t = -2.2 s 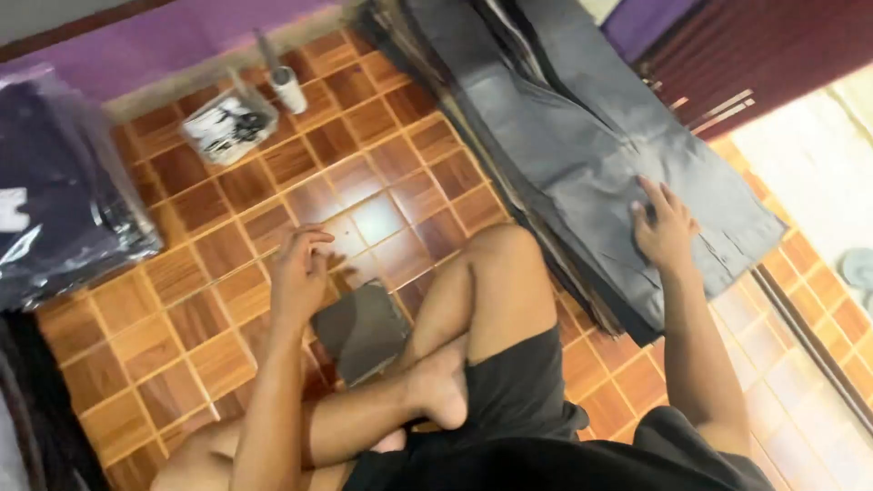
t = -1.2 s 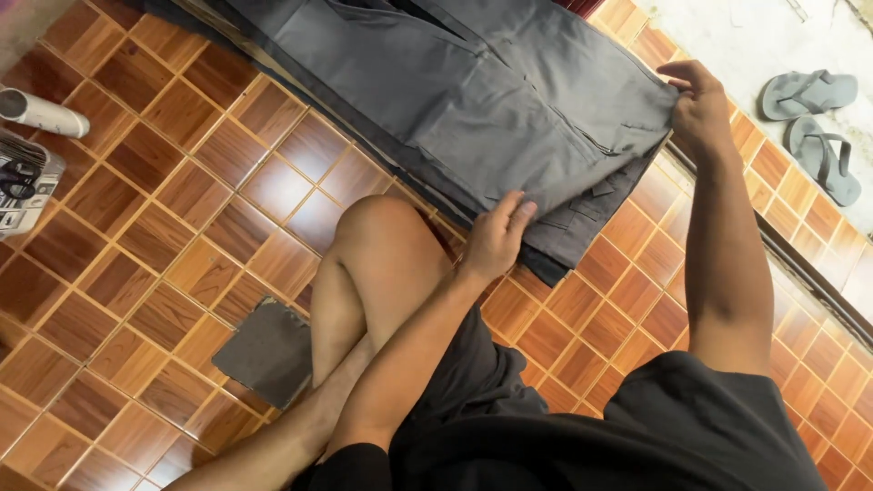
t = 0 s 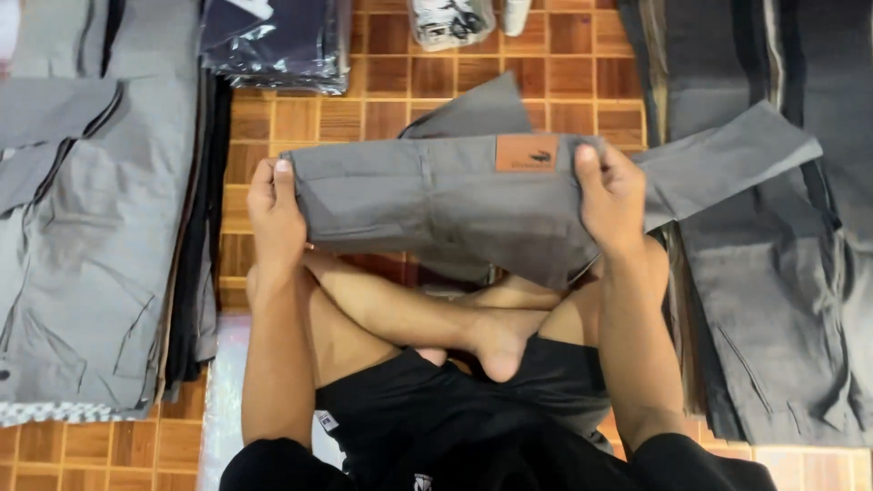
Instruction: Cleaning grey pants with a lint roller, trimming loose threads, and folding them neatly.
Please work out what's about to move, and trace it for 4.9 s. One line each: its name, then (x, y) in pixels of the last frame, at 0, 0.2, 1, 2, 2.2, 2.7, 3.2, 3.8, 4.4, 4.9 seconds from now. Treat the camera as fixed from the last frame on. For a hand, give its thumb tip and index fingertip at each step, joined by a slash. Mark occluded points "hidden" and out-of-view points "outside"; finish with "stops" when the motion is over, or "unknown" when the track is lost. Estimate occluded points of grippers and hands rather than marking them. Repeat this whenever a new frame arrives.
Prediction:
grey pants with brown leather patch: (471, 198) (457, 197) (461, 220) (456, 217) (457, 222) (453, 186) (476, 220) (519, 178) (492, 201) (484, 208)
left hand: (280, 164)/(302, 177) (296, 162)/(314, 175) (449, 193)/(439, 177) (448, 187)/(435, 181) (428, 196)/(435, 179) (361, 161)/(376, 118) (480, 171)/(481, 173) (465, 137)/(480, 117) (428, 184)/(434, 173) (434, 174)/(443, 170)
right hand: (579, 145)/(572, 170) (548, 143)/(540, 145) (450, 172)/(448, 177) (457, 170)/(458, 181) (450, 206)/(459, 192) (504, 170)/(512, 175) (490, 171)/(492, 184) (537, 171)/(532, 173) (469, 179)/(478, 185) (471, 167)/(468, 163)

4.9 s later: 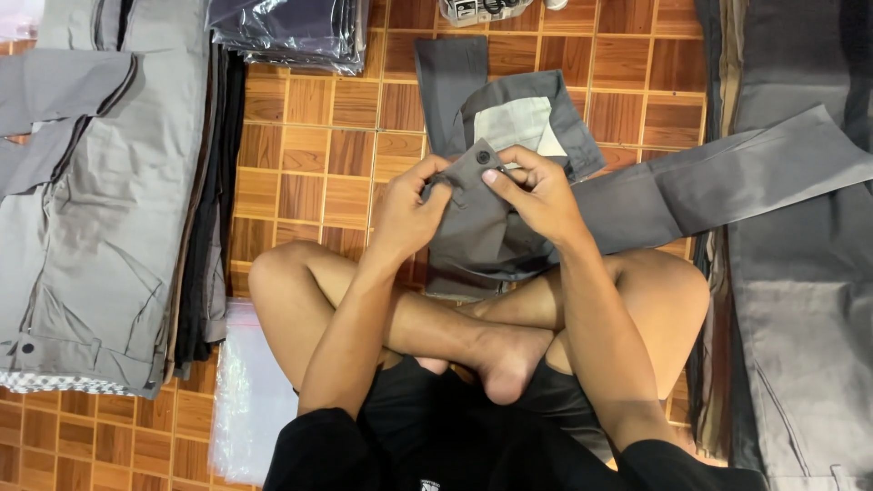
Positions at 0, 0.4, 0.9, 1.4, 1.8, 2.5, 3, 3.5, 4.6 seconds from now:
grey pants with brown leather patch: (505, 218) (500, 218) (507, 223) (511, 228) (501, 152) (446, 154) (447, 162) (465, 179) (459, 182)
black-handled scissors: (496, 4) (496, 4) (496, 4) (496, 4) (496, 4) outside outside (480, 241) (471, 233)
left hand: (445, 187)/(455, 184) (460, 175)/(462, 178) (472, 196)/(475, 187) (479, 194)/(485, 186) (448, 203)/(458, 179) (403, 179)/(417, 165) (402, 183)/(417, 162) (399, 195)/(412, 170) (405, 202)/(417, 178)
right hand: (490, 176)/(487, 171) (497, 164)/(494, 157) (501, 167)/(499, 169) (494, 167)/(483, 169) (467, 169)/(459, 166) outside outside (490, 261)/(495, 250) (473, 257)/(490, 246)

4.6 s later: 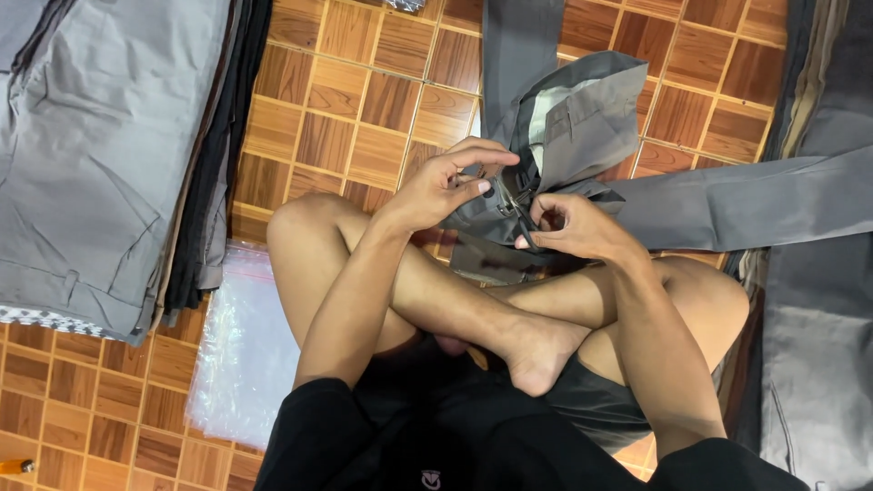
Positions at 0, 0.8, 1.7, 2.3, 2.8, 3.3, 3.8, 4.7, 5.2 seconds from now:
grey pants with brown leather patch: (559, 170) (575, 167) (553, 141) (586, 206) (624, 223) (622, 243) (641, 221) (602, 190) (579, 181)
black-handled scissors: (520, 215) (683, 96) outside stops
left hand: (489, 180)/(512, 158) (467, 148)/(455, 114) (480, 116)/(489, 111) (446, 129)/(428, 105) (577, 183)/(580, 163) (579, 193)/(588, 153) (552, 142)/(561, 116) (501, 215)/(498, 205) (537, 234)/(531, 209)
right hand: (524, 242)/(540, 232) (645, 118)/(652, 105) outside (629, 158)/(616, 152) (660, 156)/(657, 155) (616, 187)/(626, 189) (689, 155)/(718, 152) (528, 250)/(529, 259) (603, 165)/(637, 142)

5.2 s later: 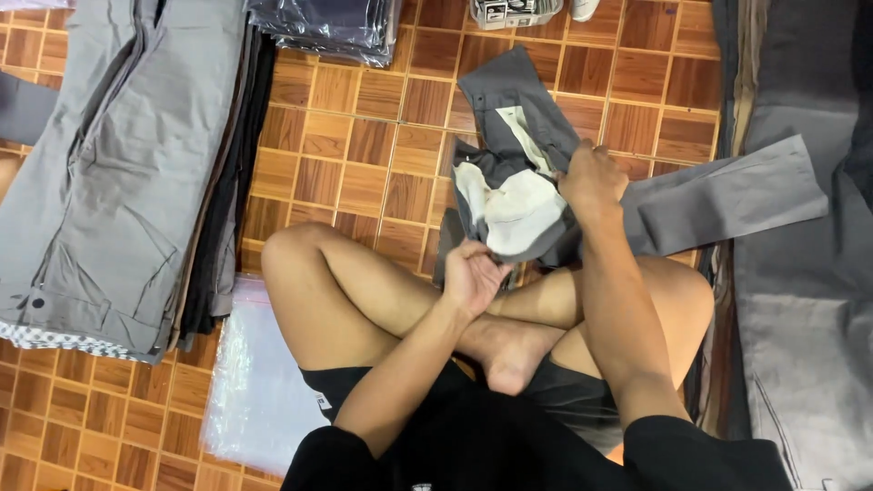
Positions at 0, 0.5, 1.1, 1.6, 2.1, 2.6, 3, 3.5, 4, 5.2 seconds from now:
grey pants with brown leather patch: (532, 191) (518, 207) (541, 240) (553, 233) (522, 227) (485, 198) (522, 223) (513, 211) (518, 209) (527, 195)
left hand: (491, 239)/(486, 218) (454, 210)/(379, 174) (444, 227)/(417, 121) (442, 222)/(414, 122) (509, 208)/(501, 167) (411, 131)/(410, 145) (470, 188)/(469, 169) (469, 176)/(470, 177) (459, 169)/(457, 194) (445, 171)/(439, 178)
right hand: (558, 178)/(588, 155) (535, 140)/(534, 147) (620, 141)/(618, 150) (652, 125)/(651, 139) (508, 170)/(511, 181) (547, 160)/(542, 137) (562, 199)/(572, 216) (575, 178)/(570, 141) (628, 145)/(613, 171) (599, 160)/(598, 154)

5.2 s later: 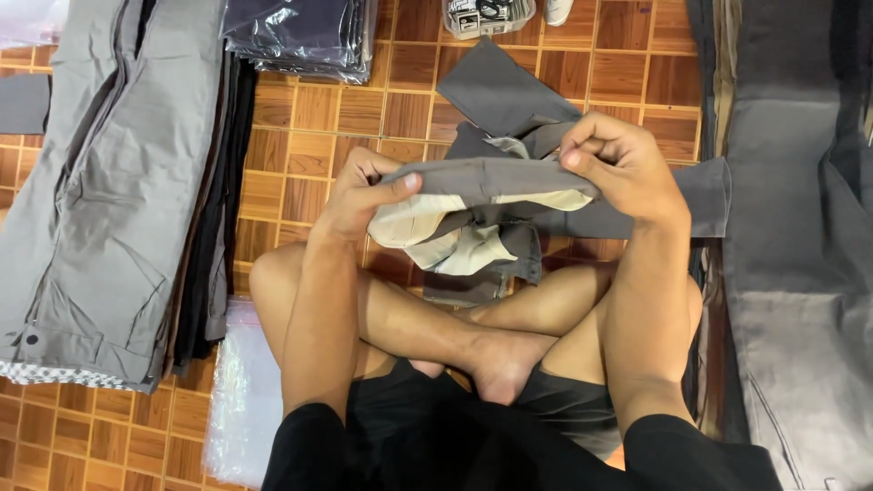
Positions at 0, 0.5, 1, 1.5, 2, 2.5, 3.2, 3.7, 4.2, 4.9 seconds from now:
grey pants with brown leather patch: (498, 198) (499, 203) (527, 185) (515, 182) (511, 198) (510, 161) (489, 178) (483, 194) (468, 207) (483, 194)
left hand: (414, 181)/(410, 189) (411, 182)/(417, 195) (373, 157)/(417, 165) (411, 214)/(433, 191) (410, 219)/(396, 200) (394, 179)/(406, 184) (370, 212)/(360, 176) (422, 221)/(427, 214) (395, 198)/(403, 206) (419, 207)/(422, 207)
right hand: (565, 156)/(564, 150) (576, 159)/(568, 148) (626, 99)/(622, 95) (603, 112)/(619, 93) (589, 137)/(601, 95) (645, 109)/(644, 102) (574, 131)/(552, 130) (563, 145)/(561, 107) (567, 139)/(575, 128) (504, 163)/(504, 153)

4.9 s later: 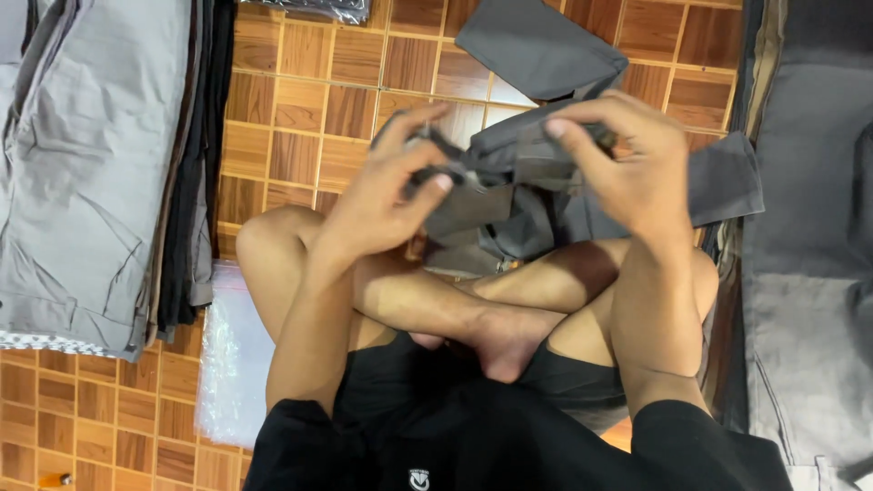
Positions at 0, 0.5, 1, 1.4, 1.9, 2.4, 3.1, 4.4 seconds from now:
grey pants with brown leather patch: (525, 170) (476, 156) (442, 167) (392, 153) (405, 145) (401, 145) (442, 134) (434, 139)
left hand: (447, 183)/(448, 181) (375, 120)/(372, 123) (295, 153)/(283, 160) (176, 159)/(150, 133) (425, 190)/(423, 154) (341, 141)/(355, 122) (370, 160)/(382, 151) (521, 180)/(525, 137)
right hand: (553, 132)/(556, 120) (611, 90)/(595, 84) (519, 176)/(519, 168) (550, 159)/(556, 151) (576, 174)/(578, 149) (566, 91)/(576, 97) (652, 155)/(648, 143) (605, 126)/(600, 115)

